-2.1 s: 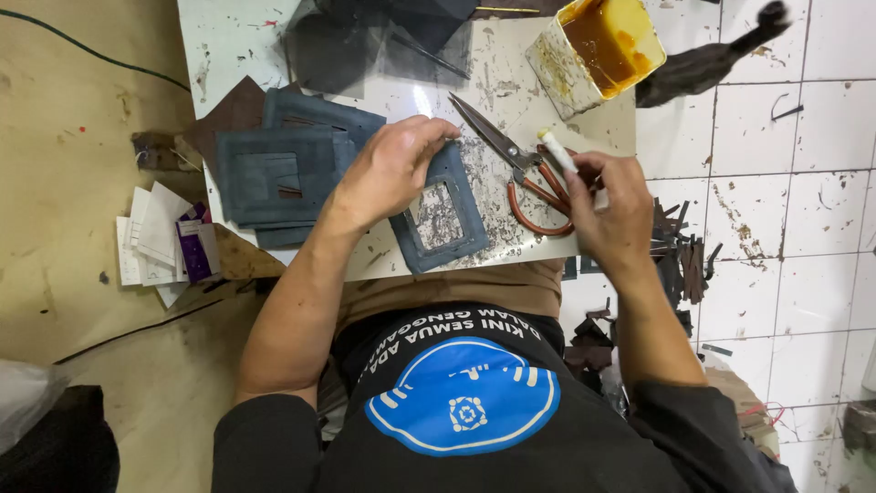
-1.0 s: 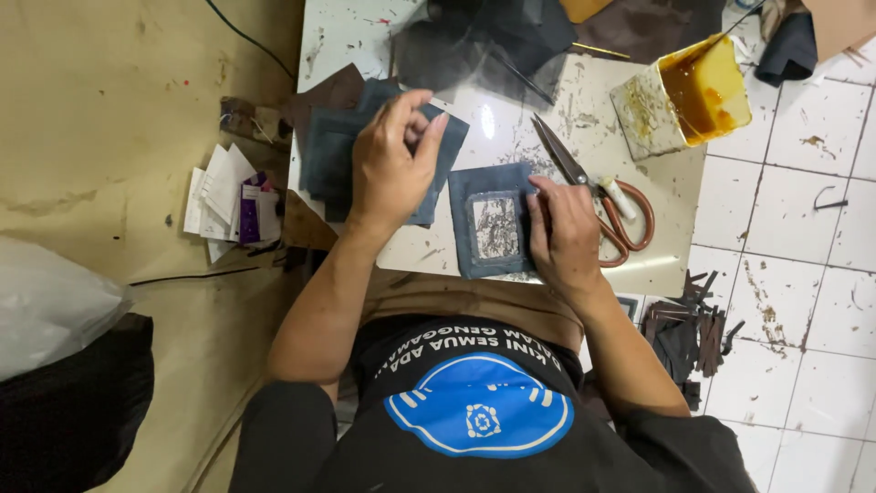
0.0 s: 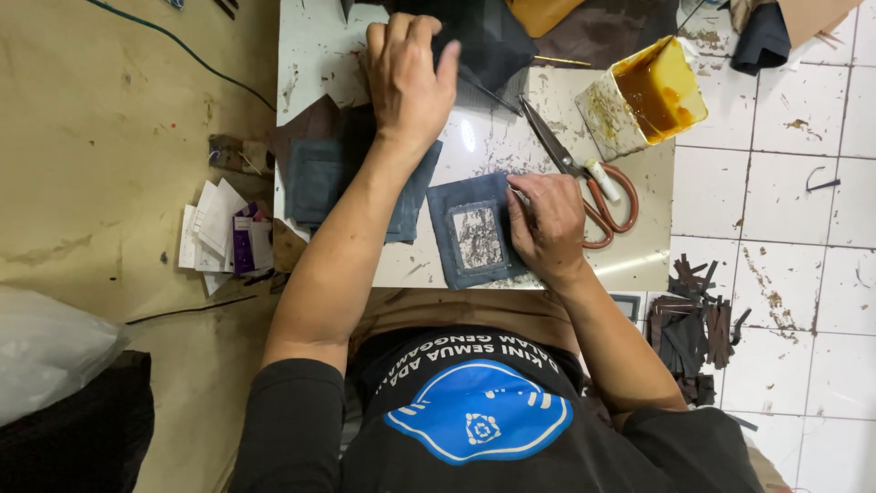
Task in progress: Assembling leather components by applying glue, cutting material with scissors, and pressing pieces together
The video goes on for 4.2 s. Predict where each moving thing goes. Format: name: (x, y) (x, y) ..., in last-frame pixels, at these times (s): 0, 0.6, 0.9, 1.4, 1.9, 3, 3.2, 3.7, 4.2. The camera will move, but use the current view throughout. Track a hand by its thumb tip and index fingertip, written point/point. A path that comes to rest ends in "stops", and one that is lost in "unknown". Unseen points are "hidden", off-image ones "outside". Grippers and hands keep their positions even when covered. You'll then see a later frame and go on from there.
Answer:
clear plastic sheet: hidden hidden hidden hidden (494, 106) (487, 218) (482, 235) (481, 240) (471, 233)
left hand: (454, 44)/(440, 30) (493, 79)/(449, 37) (494, 83)/(455, 41) (482, 77)/(467, 58) (510, 125)/(509, 55) (462, 210)/(467, 208) (456, 225)/(464, 224) (459, 258)/(461, 243) (451, 253)/(450, 262)
right hand: (506, 193)/(511, 178) (507, 194)/(509, 179) (507, 193)/(509, 179) (508, 194)/(510, 178) (516, 189)/(516, 178) (520, 210)/(517, 190) (505, 230)/(508, 206) (506, 232)/(509, 211) (501, 243)/(505, 215)

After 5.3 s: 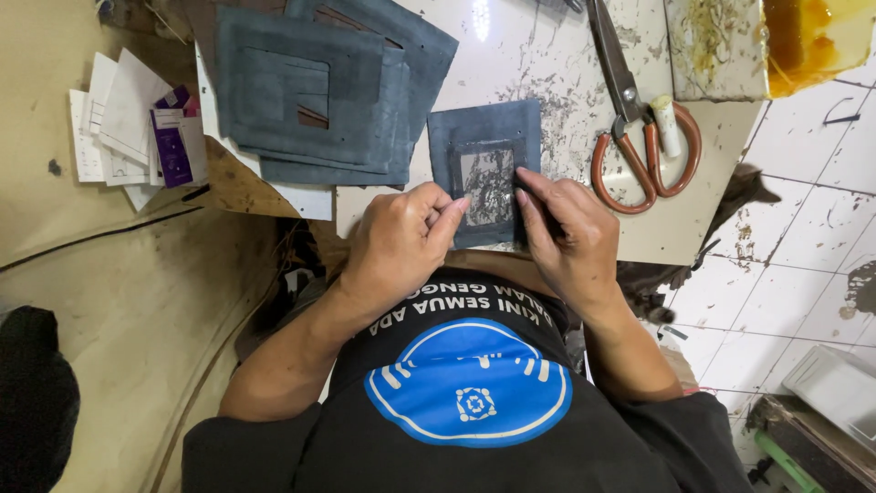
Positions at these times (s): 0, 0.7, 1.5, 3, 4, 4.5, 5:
clear plastic sheet: (487, 183) (486, 185) (486, 183) (490, 188) (488, 205) (487, 214) (488, 215)
left hand: (458, 201)/(447, 220) (457, 201)/(443, 220) (462, 201)/(443, 220) (461, 190)/(454, 159) (432, 249)/(424, 247) (465, 260)/(459, 234) (459, 260)/(455, 234)
right hand: (520, 192)/(515, 172) (516, 193)/(513, 171) (516, 192)/(513, 168) (539, 182)/(527, 174) (466, 191)/(435, 70) (401, 118)/outside (430, 117)/outside

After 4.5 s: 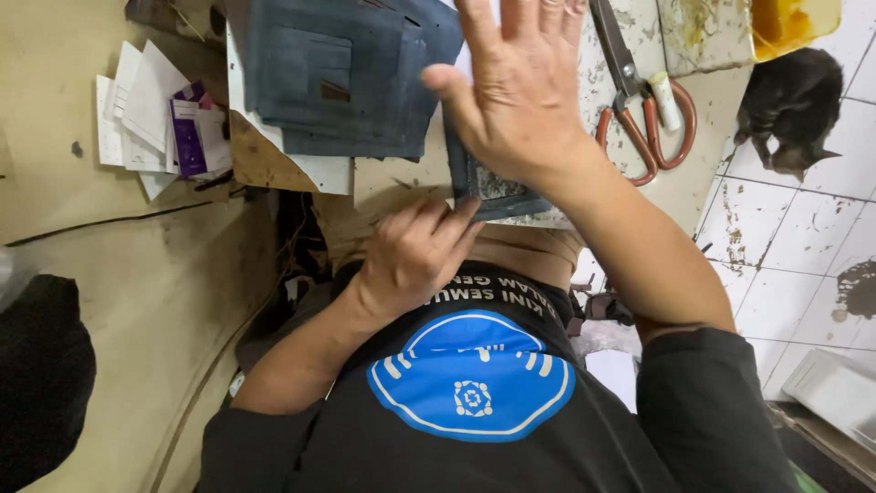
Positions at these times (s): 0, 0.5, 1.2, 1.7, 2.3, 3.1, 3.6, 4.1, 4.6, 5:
blue-grey leather window frame: (495, 162) (498, 158) (482, 150) (477, 149) (492, 161) (492, 148) (512, 152) (674, 233) (758, 249) (688, 213)
clear plastic sheet: (500, 181) (502, 180) hidden hidden (496, 168) (496, 158) (516, 161) (669, 246) (752, 247) (685, 211)
left hand: (481, 223)/(475, 196) (476, 220)/(472, 195) (421, 188)/(415, 186) (392, 172)/(377, 136) (450, 185)/(417, 130) (430, 184)/(385, 124) (483, 160)/(419, 85) (650, 244)/(672, 159) (664, 235)/(692, 199) (652, 224)/(674, 195)
right hand: (427, 70)/outside (457, 64)/outside (450, 156)/(457, 16) (408, 174)/(404, 68) (550, 111)/outside (700, 50)/outside (634, 136)/(593, 96) (659, 247)/(678, 212) (774, 260)/(780, 253) (699, 230)/(689, 233)

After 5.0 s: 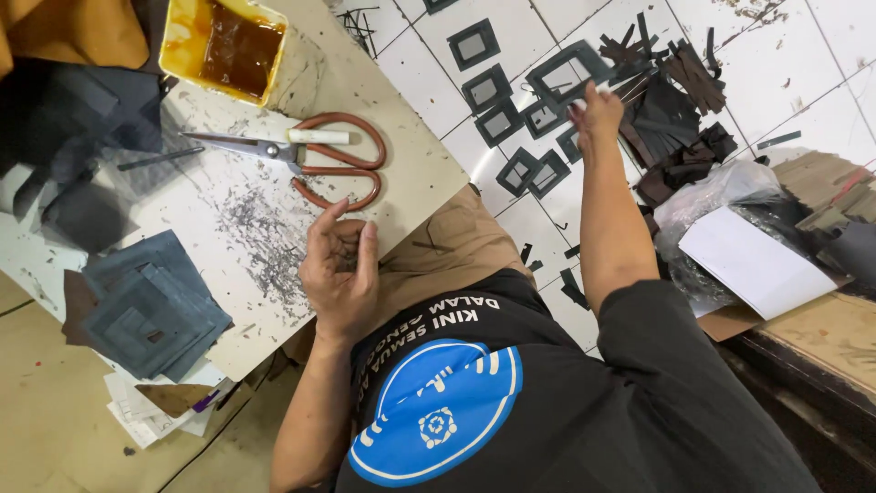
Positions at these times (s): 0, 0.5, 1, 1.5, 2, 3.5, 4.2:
blue-grey leather window frame: (137, 323) (137, 323) (137, 323) (137, 323) (128, 324) (227, 273) (254, 270)
white glue applicator stick: (320, 137) (320, 137) (320, 137) (320, 137) (320, 137) (308, 134) (243, 19)
left hand: (367, 228)/(344, 203) (411, 248)/(397, 237) (431, 314)/(359, 264) (230, 346)/(240, 359) (178, 308)/(112, 326) (233, 303)/(179, 311) (278, 307)/(215, 301)
right hand: (590, 81)/(593, 87) (614, 92)/(529, 50) (367, 195)/(258, 167) (187, 261)/(198, 264) (215, 259)/(192, 252) (296, 163)/(292, 144) (211, 41)/(203, 19)

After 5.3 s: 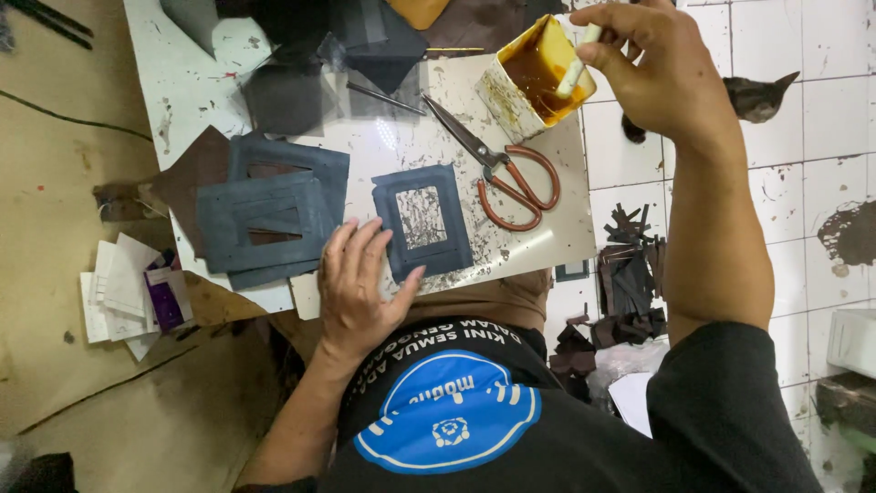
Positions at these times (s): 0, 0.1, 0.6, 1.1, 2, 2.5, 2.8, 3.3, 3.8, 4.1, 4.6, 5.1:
blue-grey leather window frame: (422, 220) (422, 220) (422, 220) (419, 222) (418, 222) (422, 217) (426, 220) (422, 246) (419, 249) (424, 246) (414, 231) (413, 233)
white glue applicator stick: (578, 63) (584, 61) (484, 120) (391, 174) (391, 199) (391, 243) (416, 247) (548, 61) (551, 60) (542, 62) (567, 121) (382, 205)
left hand: (423, 271)/(385, 232) (410, 256)/(377, 212) (380, 228)/(367, 186) (382, 228)/(362, 182) (383, 225)/(364, 182) (385, 229)/(360, 180) (387, 228)/(370, 192) (370, 219)/(401, 199) (380, 281)/(362, 265) (378, 247)/(366, 213) (362, 226)/(354, 207) (371, 234)/(357, 207)
right hand: (582, 49)/(574, 21) (591, 47)/(582, 20) (567, 137)/(551, 95) (394, 167)/(386, 139) (401, 191)/(383, 172) (401, 238)/(383, 221) (433, 233)/(404, 218) (560, 52)/(559, 67) (558, 49)/(560, 55) (550, 53)/(536, 39) (573, 113)/(561, 93) (393, 200)/(377, 183)

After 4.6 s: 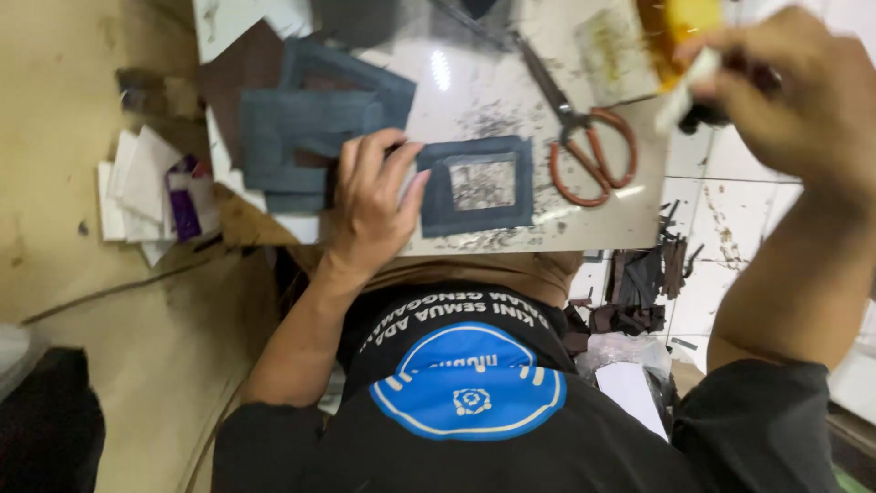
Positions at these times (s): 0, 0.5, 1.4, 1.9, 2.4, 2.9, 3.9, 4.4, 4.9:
white glue applicator stick: (687, 90) (460, 150) (454, 188) (476, 207) (451, 157) (457, 222) (685, 14) (632, 153) (455, 141)
left hand: (423, 169)/(420, 145) (429, 180)/(420, 147) (429, 176)/(419, 142) (430, 180)/(411, 152) (433, 180)/(410, 141) (431, 181)/(416, 156) (491, 127)/(515, 96) (429, 145)/(425, 110) (433, 147)/(424, 107)
right hand: (694, 82)/(688, 55) (468, 146)/(456, 123) (458, 183)/(447, 165) (485, 205)/(474, 189) (463, 147)/(451, 134) (468, 223)/(450, 206) (690, 2)/outside (639, 143)/(624, 113) (465, 135)/(455, 117)

